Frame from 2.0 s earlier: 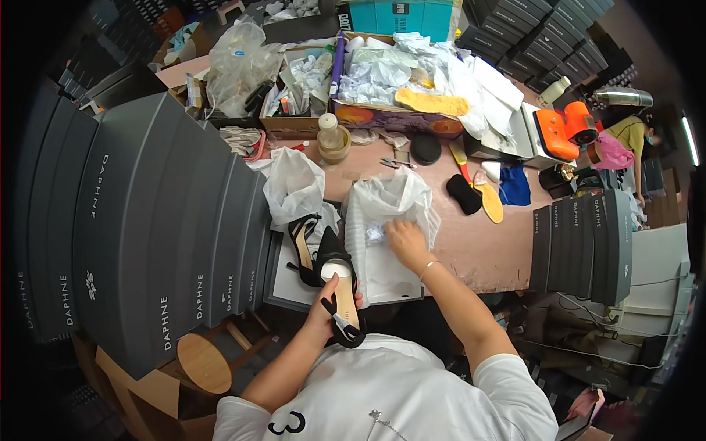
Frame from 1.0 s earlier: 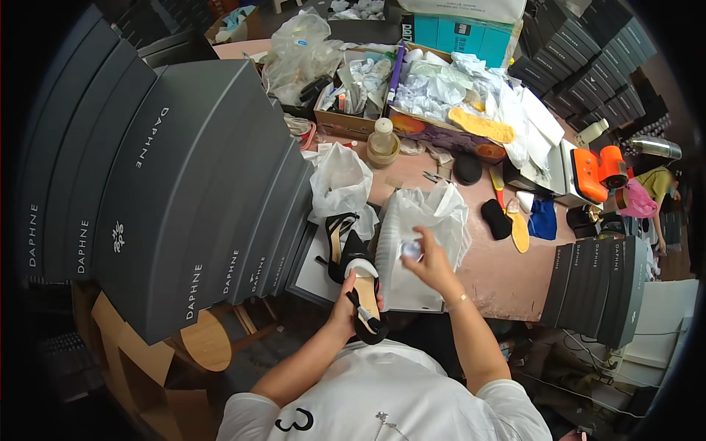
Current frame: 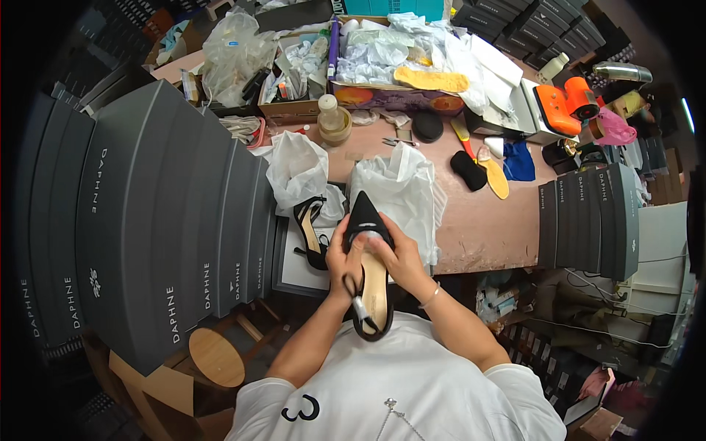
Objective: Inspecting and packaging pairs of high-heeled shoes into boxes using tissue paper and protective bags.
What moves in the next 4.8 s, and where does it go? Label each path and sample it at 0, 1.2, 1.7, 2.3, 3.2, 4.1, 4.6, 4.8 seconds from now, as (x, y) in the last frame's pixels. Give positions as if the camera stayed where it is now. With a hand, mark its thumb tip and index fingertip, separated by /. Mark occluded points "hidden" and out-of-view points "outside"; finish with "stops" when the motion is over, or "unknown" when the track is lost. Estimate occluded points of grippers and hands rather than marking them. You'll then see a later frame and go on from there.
black high-heeled shoe: (370, 266) (384, 237) (367, 240) (374, 219) (394, 260) (424, 245) (454, 216) (454, 216)
black high-heeled shoe: (311, 233) (331, 223) (314, 244) (314, 240) (353, 266) (376, 253) (329, 268) (377, 287)
left hand: (362, 233)/(350, 216) (302, 246)/(326, 251) (280, 260)/(327, 256) (302, 258)/(300, 238) (342, 248)/(370, 250) (367, 226)/(388, 236) (391, 294)/(380, 284) (351, 201)/(334, 181)
right hand: (372, 243)/(381, 216) (373, 236)/(385, 243) (376, 263)/(375, 241) (392, 245)/(381, 232) (407, 237)/(381, 248) (425, 234)/(412, 232) (407, 286)/(385, 251) (432, 319)/(395, 295)

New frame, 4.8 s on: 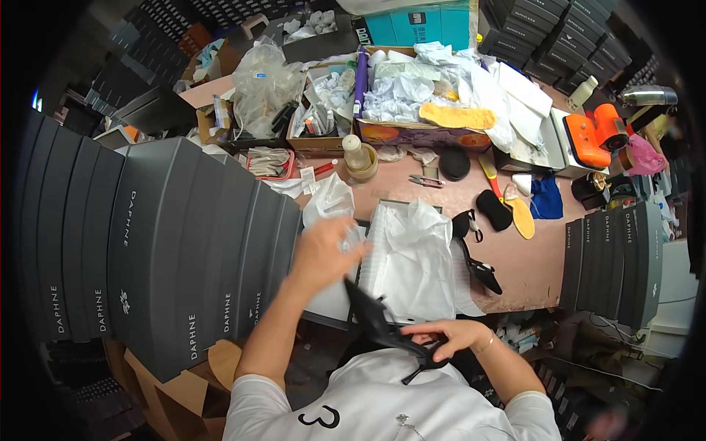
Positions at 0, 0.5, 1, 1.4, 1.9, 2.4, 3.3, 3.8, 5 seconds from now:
black high-heeled shoe: (473, 256) (473, 256) (473, 256) (473, 256) (473, 256) (473, 256) (485, 230) (436, 279) (409, 288)
black high-heeled shoe: (386, 327) (378, 315) (386, 340) (406, 284) (368, 244) hidden hidden hidden hidden
white protective shoe bag: (330, 203) (344, 250) (368, 271) (407, 303) (386, 284) (472, 321) (387, 305) stops
left hand: (365, 246)/(350, 225) (347, 283)/(358, 268) (340, 290)/(338, 275) (430, 383)/(454, 378) (357, 285)/(362, 264) (419, 298)/(415, 253) (360, 325)/(366, 314) (391, 307)/(399, 287) (365, 312)/(370, 306)
right hand: (435, 362)/(404, 335) (384, 325)/(367, 295) (398, 363)/(382, 323) (395, 293)/(414, 257) (377, 319)/(391, 279) (475, 327)/(477, 306) (472, 274)/(481, 263) (435, 327)/(445, 316) (404, 342)/(409, 324)

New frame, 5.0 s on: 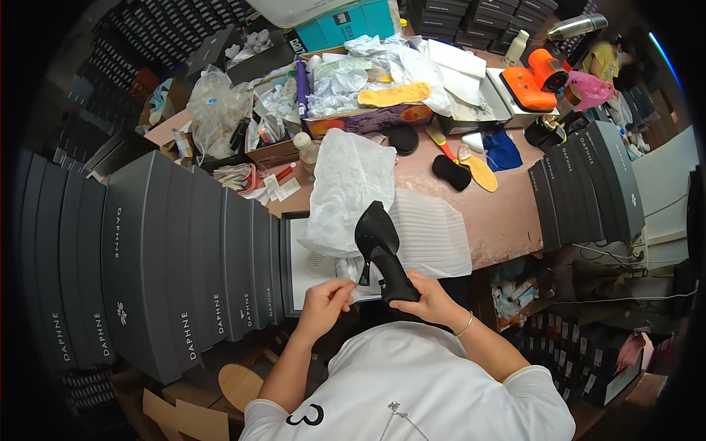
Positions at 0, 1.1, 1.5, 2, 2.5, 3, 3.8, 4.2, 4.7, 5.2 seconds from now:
black high-heeled shoe: (383, 251) (332, 287) (330, 285) (333, 285) (331, 293) (331, 296) (327, 303) (320, 298) (303, 292) (330, 311)
left hand: (350, 288)/(354, 282) (328, 293)/(317, 280) (331, 293)/(323, 284) (329, 294)/(316, 259) (352, 315)/(337, 268) (346, 319)/(330, 272) (357, 320)/(326, 284) (342, 320)/(319, 278) (304, 314)/(318, 271) (331, 327)/(339, 276)
right hand: (393, 307)/(394, 289) (379, 317)/(376, 306) unknown

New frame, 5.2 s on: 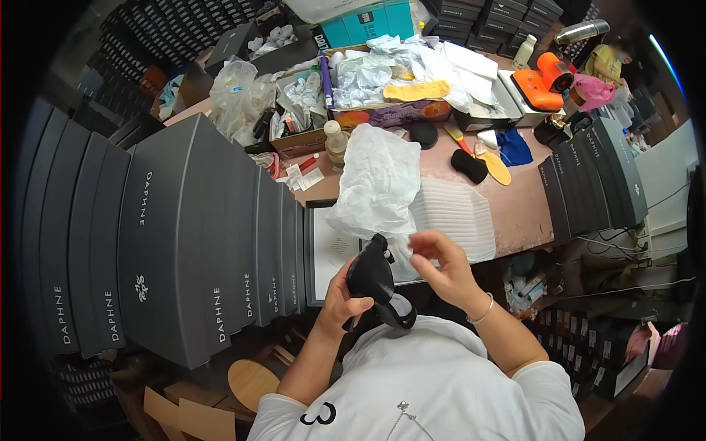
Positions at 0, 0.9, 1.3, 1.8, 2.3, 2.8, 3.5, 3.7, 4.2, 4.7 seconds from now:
black high-heeled shoe: (376, 282) (381, 279) (376, 278) (374, 279) (375, 276) (376, 274) (367, 266) (382, 256) (382, 268) (390, 293)
left hand: (371, 303)/(375, 255) (385, 304)/(382, 259) (382, 304)/(379, 257) (379, 304)/(377, 258) (373, 295)/(374, 254) (370, 295)/(378, 262) (362, 278)/(365, 244) (407, 284)/(364, 224) (300, 274)/(302, 260) (352, 259)/(341, 233)
right hand: (412, 259)/(408, 238) (392, 275)/(398, 266) (390, 280)/(395, 270) (386, 280)/(392, 273) (385, 274)/(389, 260) (381, 292)/(381, 276) (394, 314)/(394, 296) (410, 262)/(395, 232) (443, 243)/(408, 254) (416, 324)/(389, 283)

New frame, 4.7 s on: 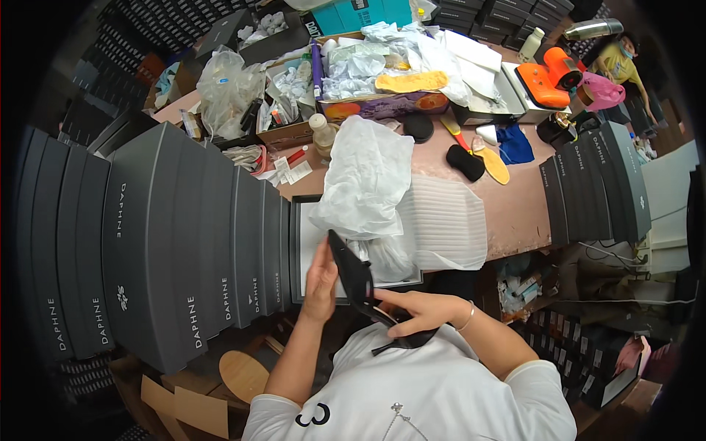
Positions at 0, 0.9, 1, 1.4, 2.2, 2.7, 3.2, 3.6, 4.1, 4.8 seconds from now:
black high-heeled shoe: (371, 300) (458, 284) (432, 288) (434, 305) (468, 246) (482, 218) (482, 218) hidden hidden hidden
white protective shoe bag: (388, 259) (388, 259) (388, 259) (388, 259) (388, 259) (381, 234) (382, 226) hidden hidden hidden
white protective shoe bag: (365, 180) (402, 182) (398, 187) (419, 237) (517, 204) (485, 207) (485, 207) (485, 207) (508, 202) (385, 267)
white ribbed foam sheet: (446, 224) (446, 224) (446, 224) (446, 224) (446, 224) (422, 210) (407, 224) (411, 220) (421, 228) (435, 216)
left hand: (333, 263)/(324, 234) (397, 186)/(398, 181) (411, 222)/(413, 212) (407, 294)/(417, 280) (365, 304)/(373, 310) (362, 283)/(359, 282) (387, 285)/(379, 265) (392, 260)/(384, 241) (398, 261)/(390, 238) (340, 255)/(343, 219)
right hand: (395, 335)/(371, 289) (507, 308)/(447, 284) (460, 306)/(419, 275) (440, 295)/(421, 270) (499, 239)/(498, 230) (390, 228)/(392, 220) (376, 262)/(380, 254) (442, 230)/(443, 216) (537, 179)/(533, 173) (443, 285)/(417, 266)

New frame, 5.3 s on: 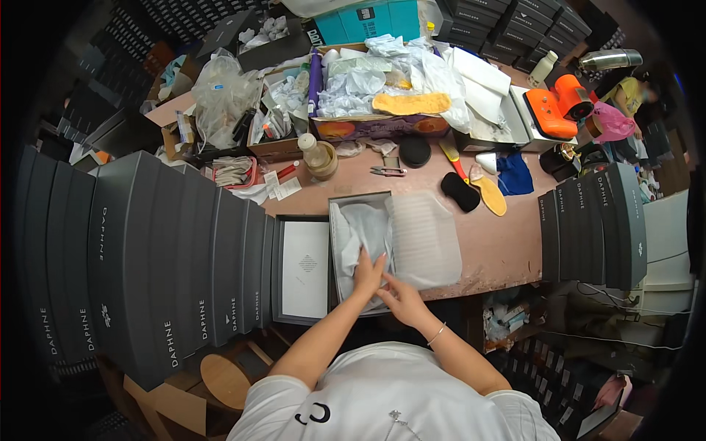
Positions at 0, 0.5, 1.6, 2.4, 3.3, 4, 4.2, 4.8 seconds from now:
gray shoebox base: (364, 254) (364, 254) (359, 257) (628, 240) (635, 229) stops
gray DAPHNE shoebox lid: (303, 269) (305, 267) (360, 249) (647, 229) (657, 225) stops
gray DAPHNE shoebox lid: (114, 269) (114, 269) (114, 269) (114, 269) (177, 261) (387, 248) (375, 249) (309, 264)
gray shoebox base: (165, 271) (165, 271) (165, 271) (165, 271) (262, 335) (412, 309) (408, 310) (389, 256)
left hand: (384, 256)/(365, 246) (337, 297)/(329, 293) (335, 265)/(328, 255) (550, 322)/(566, 291) (184, 364)/(163, 334) (356, 277)/(361, 278) (340, 281)/(331, 263) (380, 334)/(381, 320)
right hand: (377, 297)/(385, 269) (416, 313)/(421, 306) (379, 259)/(388, 255) (670, 247)/(661, 240) (244, 302)/(248, 229) (419, 257)/(416, 260) (410, 256)/(409, 242) (429, 279)/(425, 267)

